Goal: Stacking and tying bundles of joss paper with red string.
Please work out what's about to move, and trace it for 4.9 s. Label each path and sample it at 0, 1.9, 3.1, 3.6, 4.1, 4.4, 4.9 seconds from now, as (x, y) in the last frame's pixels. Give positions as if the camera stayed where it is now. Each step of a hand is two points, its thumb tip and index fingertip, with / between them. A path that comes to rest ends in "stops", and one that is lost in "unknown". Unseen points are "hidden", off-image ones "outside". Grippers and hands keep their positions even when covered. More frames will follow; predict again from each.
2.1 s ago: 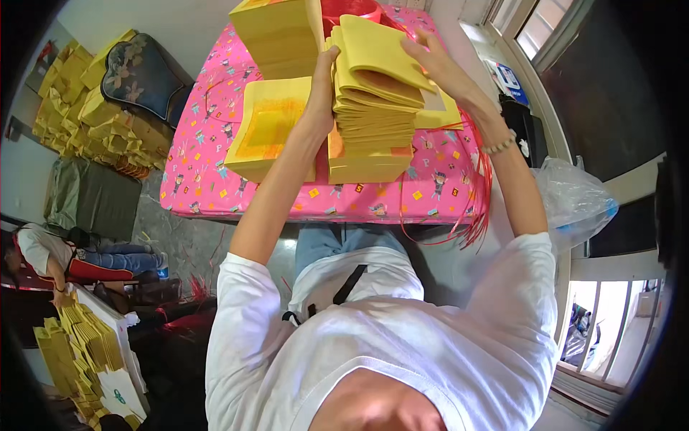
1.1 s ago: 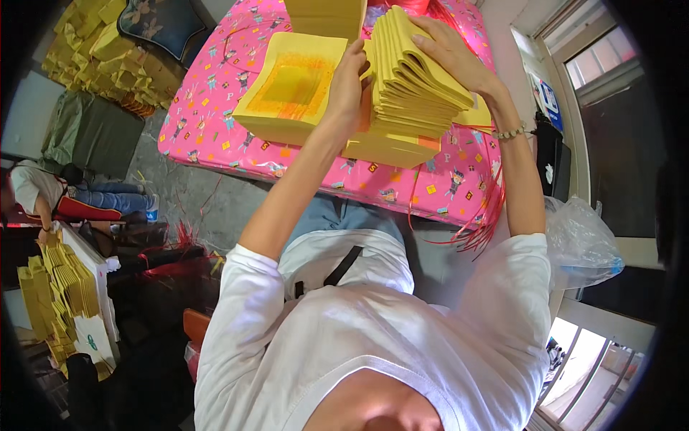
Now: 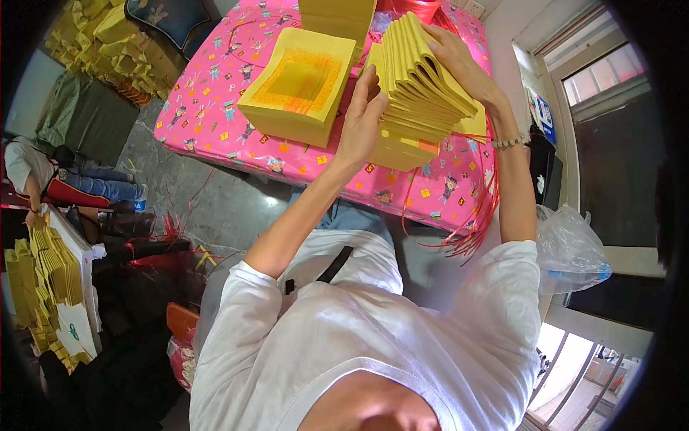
sheaf of yellow joss paper: (299, 75) (299, 75) (300, 72) (302, 74) (304, 63) (297, 41) (281, 76)
left hand: (386, 99)/(373, 68) (300, 89)/(303, 67) (280, 103)/(278, 103) (281, 103)/(279, 103) (289, 93)/(285, 81) (257, 67)/(256, 57) (252, 85)/(252, 73)
right hand: (432, 45)/(424, 25) (447, 12)/outside (312, 110)/(317, 109) (313, 107)/(317, 109) (312, 83)/(318, 81) (300, 81)/(343, 43) (280, 106)/(297, 62)

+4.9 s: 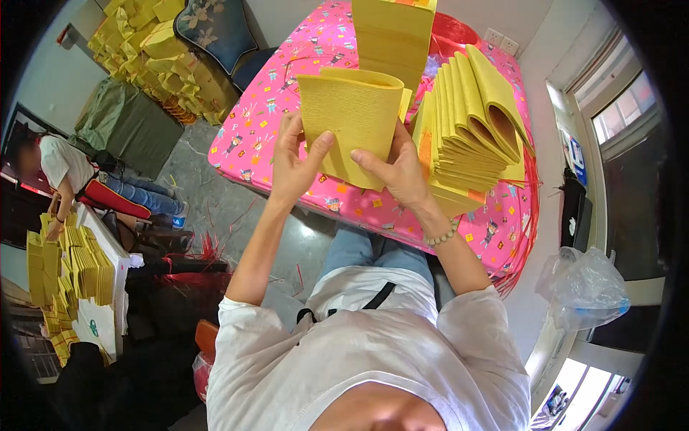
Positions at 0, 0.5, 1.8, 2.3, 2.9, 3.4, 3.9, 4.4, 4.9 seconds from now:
sheaf of yellow joss paper: (350, 124) (367, 128) (367, 139) (370, 178) (394, 182) (380, 165) (426, 216) (509, 61) (479, 88)
left hand: (325, 131)/(323, 118) (353, 140)/(342, 113) (355, 136)/(348, 112) (352, 169)/(347, 136) (378, 169)/(372, 126) (360, 165)/(344, 126) (400, 188)/(413, 153) (472, 5)/(483, 29) (456, 89)/(459, 77)
right hand: (354, 155)/(366, 112) (371, 156)/(373, 123) (380, 138)/(372, 127) (413, 138)/(396, 131) (410, 198)/(399, 194) (414, 214)/(405, 209) (466, 208)/(467, 200) (563, 44)/(535, 29) (486, 57)/(468, 53)

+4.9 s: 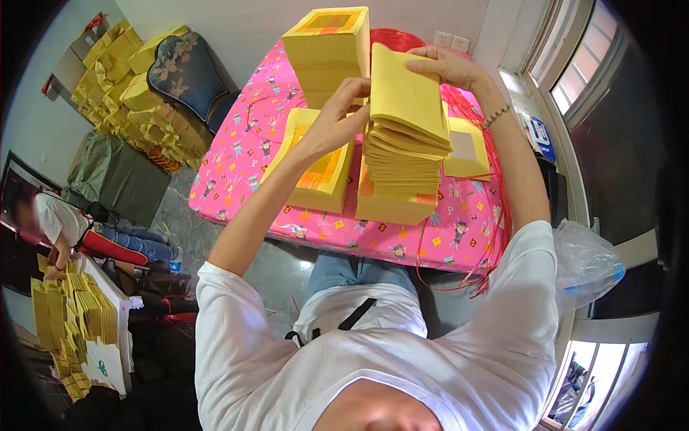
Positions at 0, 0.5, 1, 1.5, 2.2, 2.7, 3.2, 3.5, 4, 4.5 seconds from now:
sheaf of yellow joss paper: (407, 95) (406, 109) (412, 115) (409, 116) (403, 102) (402, 104) (402, 106) (408, 118) (404, 131) (418, 99)
left hand: (376, 103)/(381, 90) (372, 109)/(379, 85) (391, 116)/(389, 95) (391, 114)/(392, 87) (381, 96)/(373, 66) (381, 101)/(366, 67) (384, 102)/(372, 71) (392, 119)/(391, 82) (387, 132)/(390, 100) (340, 93)/(351, 80)
right hand: (408, 63)/(395, 63) (401, 82)/(396, 82) (406, 89)/(405, 65) (396, 109)/(399, 78) (419, 82)/(429, 71) (413, 91)/(431, 82) (409, 99)/(431, 80) (410, 117)/(438, 86) (409, 129)/(426, 98) (456, 109)/(444, 96)

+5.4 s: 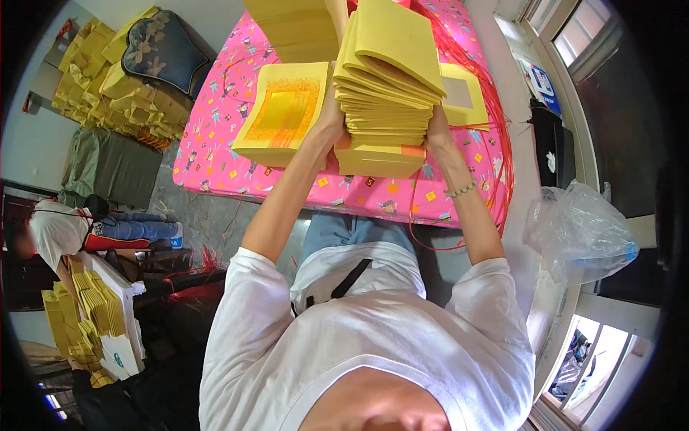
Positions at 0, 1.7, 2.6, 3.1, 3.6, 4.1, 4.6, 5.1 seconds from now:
sheaf of yellow joss paper: (397, 41) (412, 42) (418, 49) (409, 43) (402, 42) (396, 40) stops
right hand: (425, 88)/(416, 77) (368, 125)/(431, 99) (367, 126)/(437, 102) (393, 122)/(445, 96) (440, 44)/(431, 30) (432, 40)/(432, 26) (428, 26)/(420, 19) (450, 69)/(456, 35)

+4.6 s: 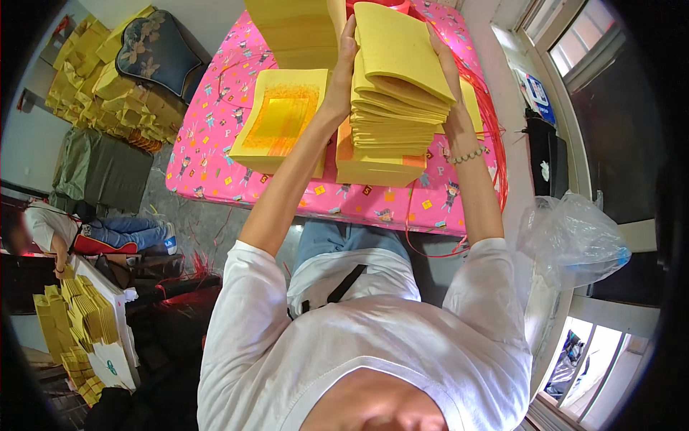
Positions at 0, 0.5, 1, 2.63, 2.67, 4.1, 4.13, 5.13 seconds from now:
length of red string: hidden hidden hidden hidden hidden (513, 149) (517, 152) (381, 192)
left hand: (347, 36)/(356, 20) (326, 20)/(349, 17) (345, 25)/(372, 29) (343, 41)/(364, 46) (343, 41)/(363, 46) (326, 145)/(331, 130) (358, 164)/(365, 149) (348, 294)/(373, 307)
right hand: (432, 37)/(422, 29) (454, 82)/(459, 48) (408, 110)/(439, 69) (392, 138)/(427, 104) (392, 138)/(427, 104) (498, 152)/(496, 162) (496, 166)/(495, 175) (446, 217)/(445, 213)

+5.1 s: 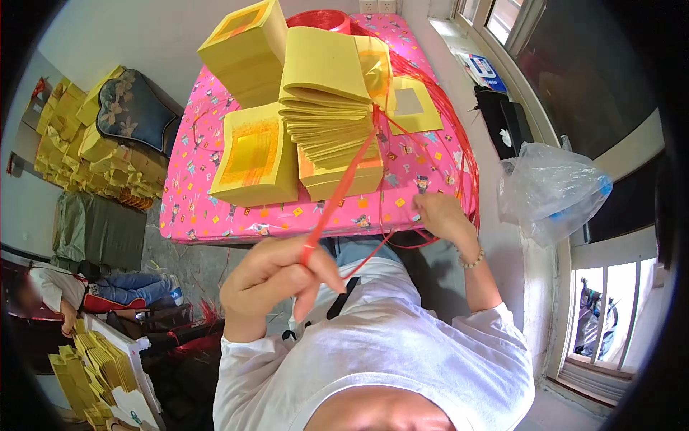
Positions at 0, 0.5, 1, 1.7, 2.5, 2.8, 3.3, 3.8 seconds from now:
length of red string: (340, 196) (396, 188) (363, 154) (343, 129) (323, 59) (327, 70) stops
left hand: (304, 275)/(335, 288) (338, 280)/(348, 289) (234, 239)/(243, 239) (231, 162)/(261, 127) (254, 72)/(268, 71) (275, 100)/(288, 103) (294, 120)/(299, 125) (305, 113)/(310, 119)
right hand: (419, 209)/(418, 206) (455, 94)/(446, 93) (524, 83)/(507, 73) (449, 104)/(419, 94) (398, 59)/(394, 69) (384, 83)/(380, 93) (375, 102)/(369, 113) (369, 108)/(365, 118)

